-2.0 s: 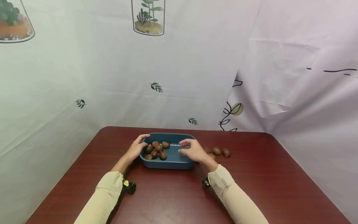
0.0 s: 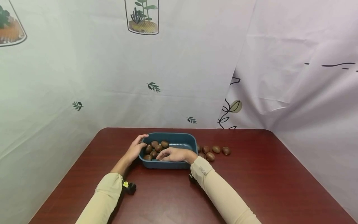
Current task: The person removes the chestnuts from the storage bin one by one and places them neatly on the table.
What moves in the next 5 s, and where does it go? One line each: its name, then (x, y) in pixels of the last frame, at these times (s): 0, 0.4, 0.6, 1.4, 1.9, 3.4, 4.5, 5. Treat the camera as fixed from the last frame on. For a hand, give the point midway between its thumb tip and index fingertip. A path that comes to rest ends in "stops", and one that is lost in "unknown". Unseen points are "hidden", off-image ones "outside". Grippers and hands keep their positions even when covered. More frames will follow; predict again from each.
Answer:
brown chestnut: (161, 157) (161, 156) (163, 155) (195, 148) (211, 150) (226, 152) (224, 156) (221, 157)
right hand: (155, 162) (155, 159) (157, 156) (191, 147) (208, 148) (224, 149) (222, 153) (220, 155)

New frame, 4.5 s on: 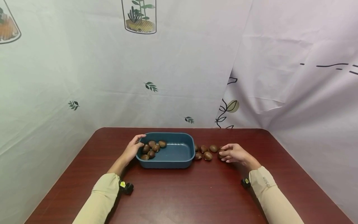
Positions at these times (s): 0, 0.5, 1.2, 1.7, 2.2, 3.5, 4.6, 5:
brown chestnut: (222, 156) (218, 156) (214, 156) stops
brown chestnut: (151, 154) (151, 154) (151, 154) (151, 154) (151, 154) (148, 154) (193, 147) (209, 148)
right hand: (219, 153) (217, 155) (218, 155) (192, 146) (153, 153) (141, 158) (190, 149) (204, 150)

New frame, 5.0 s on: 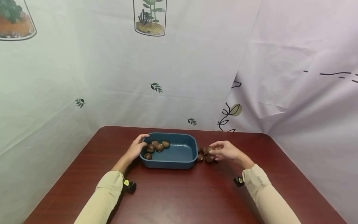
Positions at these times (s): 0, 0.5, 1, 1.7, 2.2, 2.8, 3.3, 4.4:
brown chestnut: (211, 150) (220, 154) (226, 158) stops
right hand: (207, 151) (218, 154) (224, 158) (224, 160) (221, 154) (174, 151) (153, 151) (146, 159)

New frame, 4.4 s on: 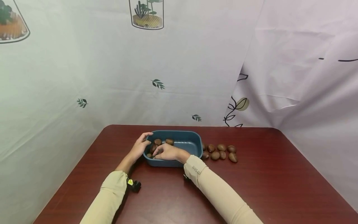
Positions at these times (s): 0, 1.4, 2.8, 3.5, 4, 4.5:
brown chestnut: (154, 150) (171, 152) (174, 155) (179, 154) (182, 153) (186, 152)
right hand: (149, 159) (164, 156) (168, 160) (173, 156) (177, 154) (181, 154)

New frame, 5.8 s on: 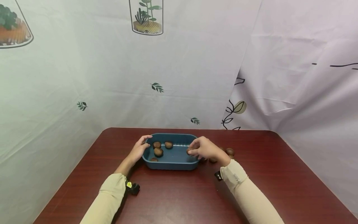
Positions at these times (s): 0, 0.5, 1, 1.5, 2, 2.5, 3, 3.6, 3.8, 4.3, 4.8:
brown chestnut: (190, 151) (199, 151) (211, 151) (223, 150) (233, 150) (240, 155) (240, 157) (242, 159) stops
right hand: (186, 153) (194, 154) (209, 151) (221, 150) (231, 150) (237, 156) (238, 158) (240, 158) (239, 155) (195, 153) (172, 156)

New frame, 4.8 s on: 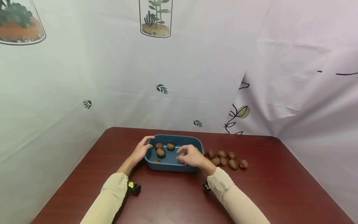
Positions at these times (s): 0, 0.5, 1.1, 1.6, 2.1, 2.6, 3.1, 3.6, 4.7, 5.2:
brown chestnut: (161, 153) (161, 153) (161, 153) (160, 158) (161, 161) (161, 160) (166, 157) (179, 152) (231, 146) (238, 148)
right hand: (174, 157) (164, 154) (159, 157) (157, 161) (157, 163) (157, 159) (159, 155) (173, 154) (229, 146) (238, 148)

